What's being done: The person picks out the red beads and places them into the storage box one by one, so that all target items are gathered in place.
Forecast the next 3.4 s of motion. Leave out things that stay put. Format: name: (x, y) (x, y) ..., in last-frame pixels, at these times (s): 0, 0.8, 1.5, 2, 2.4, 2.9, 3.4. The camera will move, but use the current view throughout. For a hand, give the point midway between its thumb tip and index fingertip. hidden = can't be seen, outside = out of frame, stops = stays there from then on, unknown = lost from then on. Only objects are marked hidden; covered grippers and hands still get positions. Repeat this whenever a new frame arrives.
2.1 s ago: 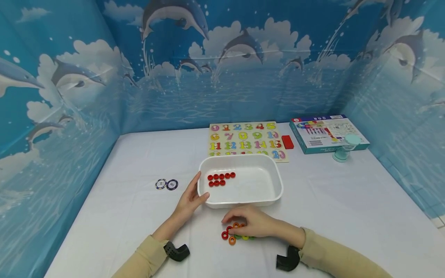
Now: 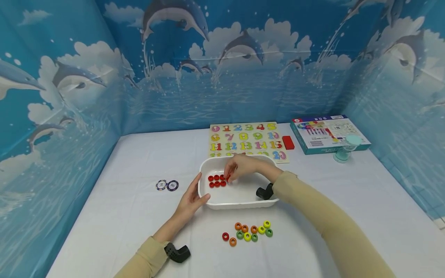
red bead: (225, 236) (225, 236) (225, 236) (227, 236) (229, 201) (232, 174) (235, 181)
right hand: (234, 180) (232, 187) (228, 238) (230, 239) (234, 204) (238, 172) (241, 180)

